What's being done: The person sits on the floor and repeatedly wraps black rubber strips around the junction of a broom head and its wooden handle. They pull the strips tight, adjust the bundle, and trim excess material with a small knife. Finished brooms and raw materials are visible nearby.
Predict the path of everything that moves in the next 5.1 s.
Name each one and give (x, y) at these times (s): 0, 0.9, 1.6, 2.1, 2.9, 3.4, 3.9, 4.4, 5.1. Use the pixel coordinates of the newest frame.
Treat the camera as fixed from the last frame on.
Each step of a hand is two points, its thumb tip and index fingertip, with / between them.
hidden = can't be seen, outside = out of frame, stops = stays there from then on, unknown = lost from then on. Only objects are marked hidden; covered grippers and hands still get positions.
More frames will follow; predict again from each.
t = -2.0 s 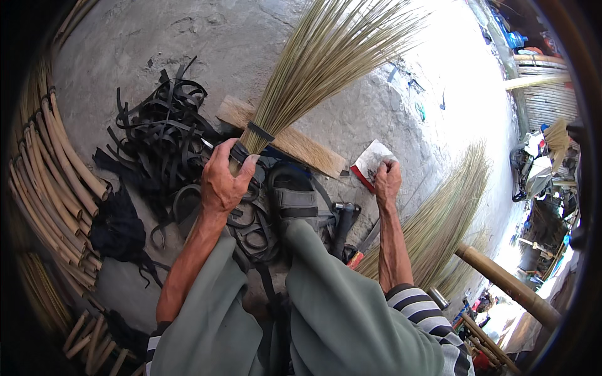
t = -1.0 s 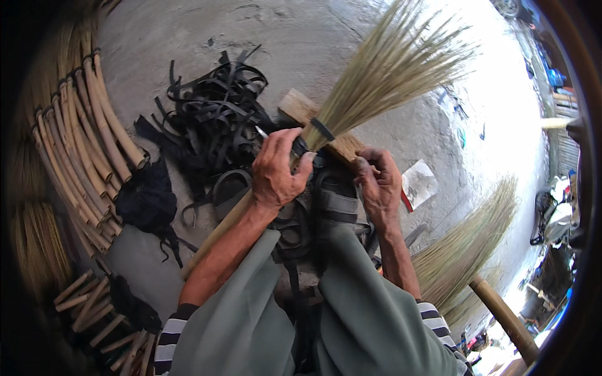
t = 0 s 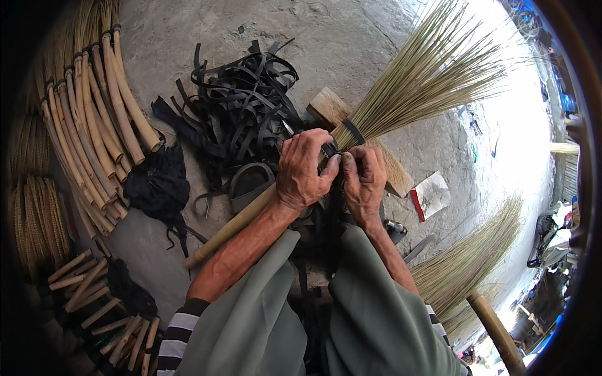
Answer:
dark metal hammer: (395, 231) hidden (395, 238) (377, 190) (385, 189) (364, 169) (377, 165) (368, 165) (403, 183)
black rubber strip: (354, 131) (350, 127) (351, 128) (352, 128) (351, 126) (349, 124) (346, 121) (350, 123) (352, 125)
right hand: (345, 157)/(351, 155) (356, 173)/(362, 162) (383, 261)/(391, 258) (372, 207)/(380, 196) (381, 208)/(388, 203) (373, 198)/(379, 183) (377, 195)/(384, 185) (374, 190)/(382, 181) (386, 201)/(392, 189)

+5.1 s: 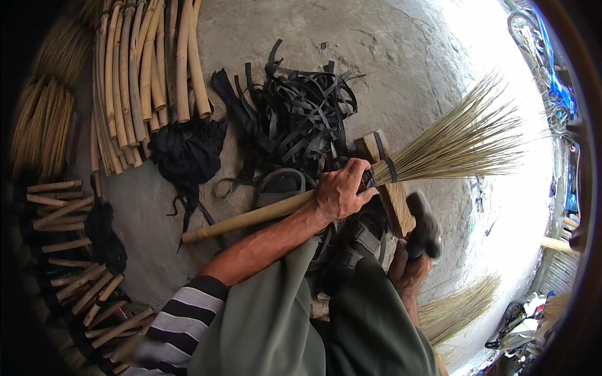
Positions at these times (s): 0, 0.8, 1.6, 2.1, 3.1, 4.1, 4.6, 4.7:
grass broom with wooden handle: (393, 169) (379, 182) stops
dark metal hammer: (422, 228) (388, 279) (399, 275) (399, 275) hidden hidden hidden hidden
black rubber strip: (390, 168) (372, 186) (370, 181) (369, 198) hidden hidden hidden hidden
left hand: (373, 191)/(367, 167) (354, 201)/(350, 175) (354, 200)/(351, 170) (354, 200)/(351, 170) (360, 199)/(356, 172) stops
right hand: (399, 241)/(407, 231) (386, 276)/(399, 267) (375, 194)/(373, 192) (377, 213)/(371, 221) (415, 185)/(430, 172) (412, 182)/(401, 183) (403, 198)/(402, 194) (400, 199)/(400, 194)

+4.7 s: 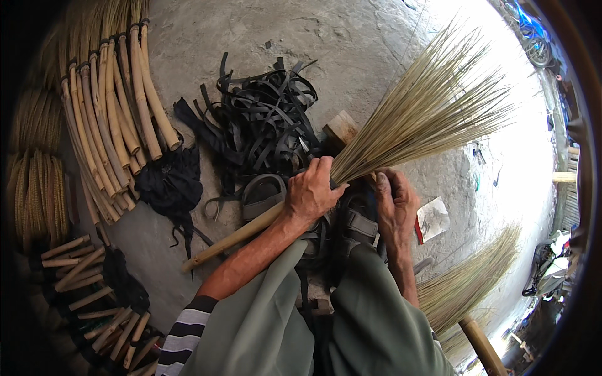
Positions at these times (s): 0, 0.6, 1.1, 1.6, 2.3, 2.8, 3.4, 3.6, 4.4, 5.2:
grass broom with wooden handle: (354, 163) (354, 161) (355, 159) (354, 161) (353, 159) (353, 155) stops
dark metal hammer: hidden hidden hidden hidden hidden hidden hidden hidden (394, 197) (395, 242)
left hand: (343, 186)/(331, 161) (343, 186)/(331, 160) (345, 184)/(332, 164) (343, 185)/(330, 166) (349, 184)/(333, 151) (340, 178)/(331, 153) stops
right hand: (380, 177)/(380, 172) (373, 170)/(380, 163) (369, 171)/(372, 170) (367, 172)/(369, 163) (366, 165)/(372, 151) (374, 228)/(378, 220) (391, 285)/(400, 286) (387, 283)/(397, 283) (378, 230)/(390, 223) (383, 267)/(392, 263)

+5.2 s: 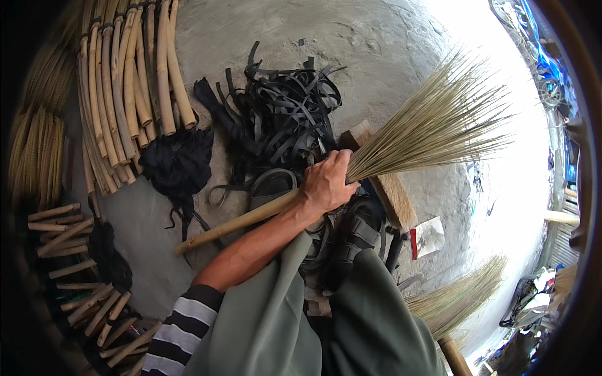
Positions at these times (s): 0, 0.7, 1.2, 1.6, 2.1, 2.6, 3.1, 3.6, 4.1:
grass broom with wooden handle: (367, 161) (369, 164) (368, 163) (368, 163) (367, 162) (370, 161) (362, 164) (361, 175) (362, 172)
left hand: (355, 182)/(347, 156) (350, 186)/(345, 157) (350, 187)/(344, 158) (349, 184)/(344, 158) (349, 185)/(343, 160) (349, 183)/(343, 162) (347, 187)/(339, 164) (349, 199)/(341, 166) (355, 198)/(345, 162)
right hand: (376, 277)/(385, 274) (398, 159)/(411, 145) (398, 160)/(395, 155) (390, 156)/(384, 156) (385, 161)/(379, 172) (382, 164)/(374, 167) (397, 190)/(394, 186) (355, 210)/(354, 207) (353, 212)/(354, 205)

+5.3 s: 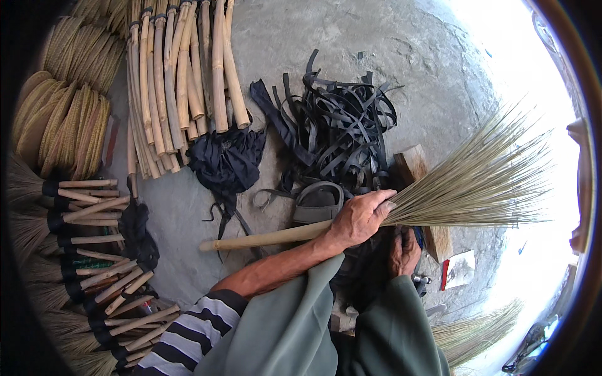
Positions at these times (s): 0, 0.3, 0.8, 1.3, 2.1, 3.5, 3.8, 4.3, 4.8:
grass broom with wooden handle: (400, 207) (390, 199) (390, 199) (390, 199) (390, 199) (399, 197) (400, 195) (403, 197) (401, 201)
black rubber strip: hidden hidden hidden hidden (406, 218) (411, 235) (410, 234) (409, 236) (408, 231)
left hand: (393, 205)/(392, 192) (353, 185)/(350, 172) (343, 175)/(340, 162) (308, 154)/(303, 156) (379, 245)/(378, 238) (387, 217)/(387, 183) (385, 212)/(386, 180) (386, 216)/(389, 181) (393, 226)/(392, 190)
right hand: (397, 231)/(400, 224) (397, 233)/(399, 227) (397, 233)/(398, 227) (396, 234)/(396, 229) (400, 230)/(387, 226) (411, 238)/(408, 235) (410, 239)/(408, 234) (407, 242)/(408, 240) (407, 237)/(408, 227)

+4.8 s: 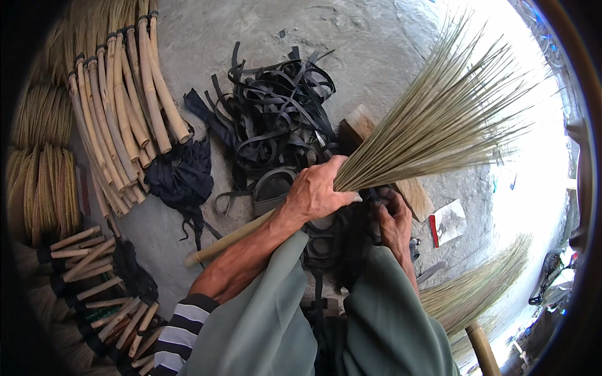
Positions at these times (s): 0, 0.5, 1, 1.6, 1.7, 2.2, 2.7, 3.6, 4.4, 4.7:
grass broom with wooden handle: (357, 169) (371, 220) (366, 227) (366, 228) (368, 227) (352, 167) (357, 169) (367, 168) (362, 178) (359, 175)
black rubber strip: (379, 196) (364, 183) hidden hidden hidden (363, 198) (367, 206) (355, 173) (352, 188) (352, 186)
left hand: (356, 197)/(346, 159) (359, 249)/(363, 193) (349, 259)/(338, 180) (348, 257)/(345, 201) (349, 257)/(346, 203) (348, 190)/(340, 153) (350, 190)/(345, 157) (350, 193)/(344, 158) (344, 197)/(349, 177) (348, 195)/(347, 171)
right hand: (379, 203)/(378, 192) (362, 219)/(370, 189) (373, 208)/(353, 200) (363, 209)/(354, 198) (367, 211)/(355, 197) (367, 211)/(369, 213) (379, 231)/(376, 238) (343, 152)/(343, 144) (361, 188)/(350, 190) (364, 203)/(362, 206)

